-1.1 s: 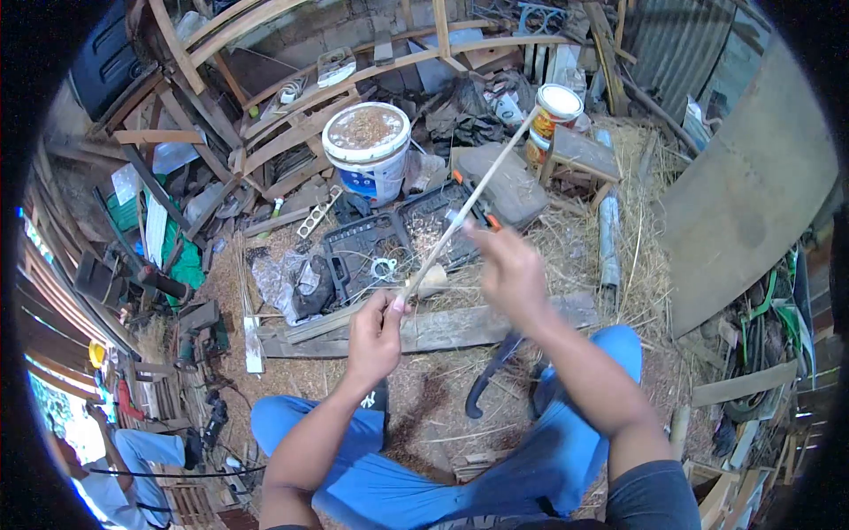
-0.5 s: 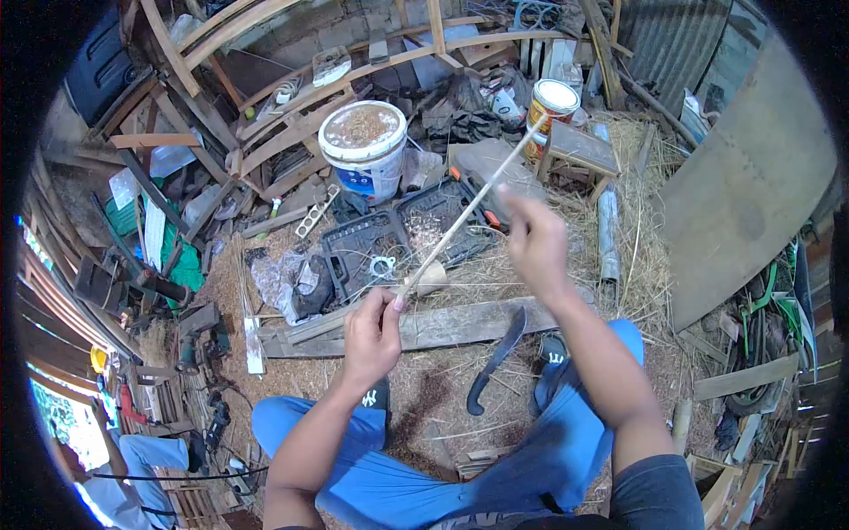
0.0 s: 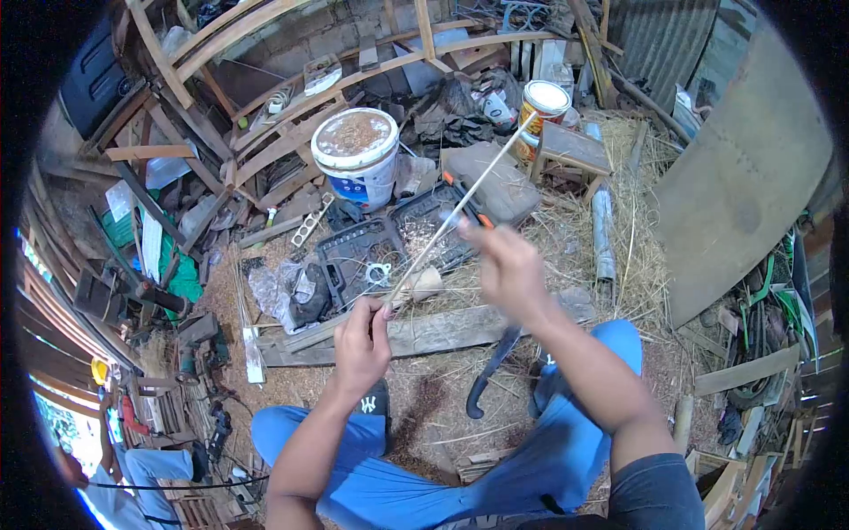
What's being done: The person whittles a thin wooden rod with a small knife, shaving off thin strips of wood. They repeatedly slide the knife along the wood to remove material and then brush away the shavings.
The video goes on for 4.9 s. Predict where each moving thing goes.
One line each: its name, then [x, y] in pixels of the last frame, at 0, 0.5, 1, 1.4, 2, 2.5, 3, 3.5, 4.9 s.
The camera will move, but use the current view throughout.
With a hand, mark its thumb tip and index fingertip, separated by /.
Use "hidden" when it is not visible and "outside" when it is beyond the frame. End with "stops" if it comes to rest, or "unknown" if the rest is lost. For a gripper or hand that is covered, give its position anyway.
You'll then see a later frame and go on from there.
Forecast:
small whittling knife: [460, 223] [465, 221] [427, 262] [447, 235] [509, 183] [430, 250] [485, 197] [406, 278] [425, 296]
left hand: [385, 305]/[382, 308] [389, 310]/[387, 310] [388, 307]/[385, 308] [389, 302]/[388, 304] [384, 315]/[383, 316] [382, 307]/[383, 312] [386, 310]/[387, 317] [383, 302]/[390, 314] [388, 308]/[394, 329]
right hand: [485, 245]/[468, 225] [490, 242]/[469, 220] [453, 285]/[429, 263] [472, 259]/[453, 238] [515, 201]/[509, 183] [464, 273]/[440, 250] [506, 211]/[496, 189] [444, 298]/[410, 272] [427, 298]/[421, 309]

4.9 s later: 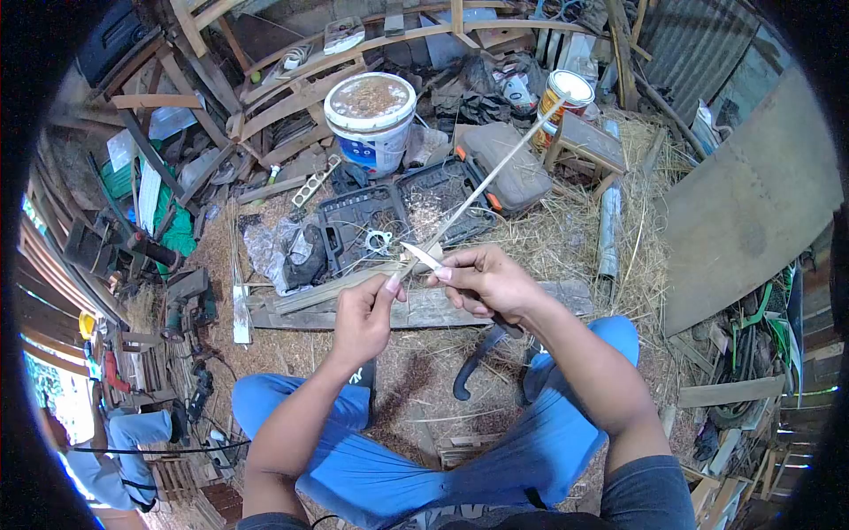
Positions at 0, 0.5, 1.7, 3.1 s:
thin wooden rod: [482, 187] [485, 196] [449, 184] [391, 276]
small whittling knife: [436, 266] [494, 220] [474, 220] [478, 295]
left hand: [395, 275]/[398, 298] [389, 278]/[394, 301] [346, 268]/[353, 297] [328, 291]/[327, 285]
right hand: [439, 269]/[430, 280] [495, 221]/[484, 232] [469, 226]/[460, 215] [443, 262]/[439, 244]

